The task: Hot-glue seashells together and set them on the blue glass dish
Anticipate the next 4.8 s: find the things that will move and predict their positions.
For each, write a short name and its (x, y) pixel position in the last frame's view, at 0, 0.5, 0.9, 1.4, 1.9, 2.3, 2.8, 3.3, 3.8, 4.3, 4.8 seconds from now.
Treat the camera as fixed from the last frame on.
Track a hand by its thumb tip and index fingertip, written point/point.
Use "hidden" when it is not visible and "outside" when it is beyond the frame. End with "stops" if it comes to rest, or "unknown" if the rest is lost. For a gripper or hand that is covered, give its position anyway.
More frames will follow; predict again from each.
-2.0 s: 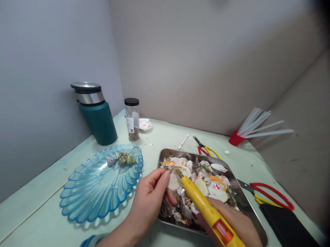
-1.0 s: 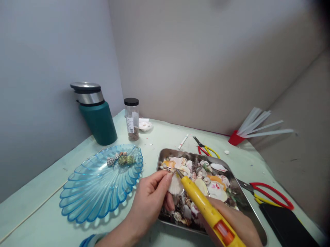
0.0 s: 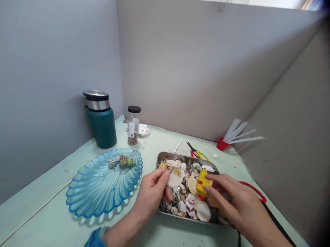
white scallop shell with metal clip: (175, 177) (177, 177) (176, 178) (175, 178) (168, 171) (169, 173) (173, 177) (168, 170) (164, 169) stops
left hand: (172, 170)/(175, 180) (173, 171)/(177, 178) (174, 172)/(175, 182) (173, 171)/(175, 180) (164, 165)/(167, 171) (165, 166)/(168, 173) (170, 171)/(171, 177) (164, 163)/(166, 169) (161, 162)/(164, 167) stops
right hand: (208, 188)/(204, 180) (191, 175)/(187, 174) (198, 167)/(196, 171) (195, 166)/(191, 167) (187, 174)/(185, 179) (179, 212)/(174, 217) (186, 217)/(177, 214) (190, 200)/(179, 199) (184, 189)/(178, 193) (167, 194)/(166, 198) (180, 195)/(174, 193)

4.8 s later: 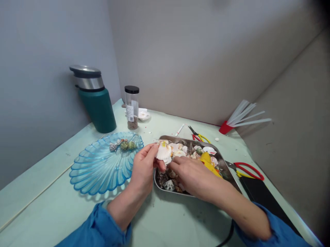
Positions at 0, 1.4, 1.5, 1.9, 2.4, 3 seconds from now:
yellow hot glue gun: (212, 169) (222, 162) (217, 167) (203, 174) stops
white scallop shell with metal clip: (164, 151) (173, 155) (173, 156) (174, 159) (174, 161) (171, 156)
left hand: (161, 144)/(165, 150) (171, 150)/(172, 154) (171, 150)/(172, 153) (173, 153)/(173, 155) (173, 154)/(174, 156) (169, 149)/(170, 152)
right hand: (180, 175)/(175, 173) (214, 172)/(207, 173) (206, 177)/(204, 171) (199, 184)/(196, 170) stops

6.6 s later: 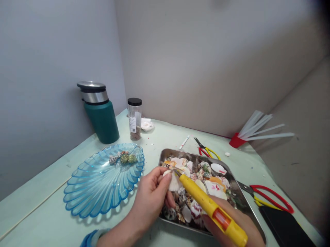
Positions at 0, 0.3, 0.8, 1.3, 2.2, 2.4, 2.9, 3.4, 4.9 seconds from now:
yellow hot glue gun: hidden (210, 207) (217, 201) (223, 200) (220, 197) stops
white scallop shell with metal clip: (175, 180) (175, 181) (173, 177) (177, 181) (183, 186) (181, 186) (182, 186) (182, 186) (182, 190)
left hand: (174, 173)/(176, 177) (174, 173)/(175, 178) (170, 170)/(170, 175) (174, 174)/(174, 180) (181, 178)/(182, 177) (176, 174)/(180, 178) (176, 176)/(180, 179) (175, 176)/(179, 181) (185, 183)/(184, 181)

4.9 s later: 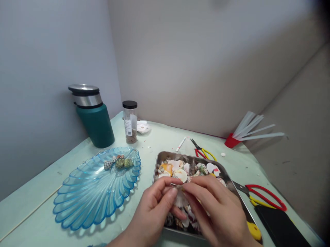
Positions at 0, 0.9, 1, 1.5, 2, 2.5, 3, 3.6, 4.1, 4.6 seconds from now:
white scallop shell with metal clip: (179, 196) (179, 196) (179, 196) (178, 195) (179, 194) (180, 199) (179, 200) (178, 201) (180, 201) (181, 203)
left hand: (182, 188)/(182, 185) (181, 188)/(182, 190) (181, 188)/(182, 190) (178, 184)/(179, 187) (179, 187)/(178, 186) (181, 188)/(179, 191) (180, 186)/(179, 191) (181, 188)/(178, 193) (183, 188)/(180, 191) (185, 190)/(180, 191)
right hand: (195, 195)/(184, 190) (194, 197)/(183, 191) (194, 197)/(183, 191) (193, 196)/(183, 185) (193, 194)/(187, 189) (192, 196)/(185, 195) (189, 194)/(186, 198) (190, 199)/(182, 194) (189, 196)/(183, 195) (191, 196)/(185, 198)

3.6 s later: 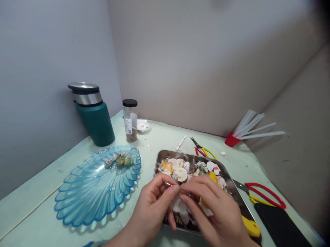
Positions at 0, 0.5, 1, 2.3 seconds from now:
right hand: (189, 196)/(182, 191) (189, 193)/(183, 193) (190, 194)/(185, 196) (193, 195)/(191, 203)

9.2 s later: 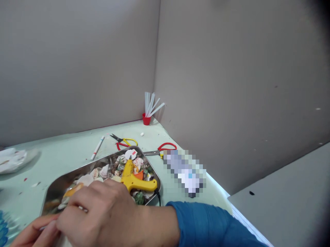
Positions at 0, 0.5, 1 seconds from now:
right hand: (56, 233)/(70, 220) (50, 245)/(71, 213) (67, 233)/(71, 223)

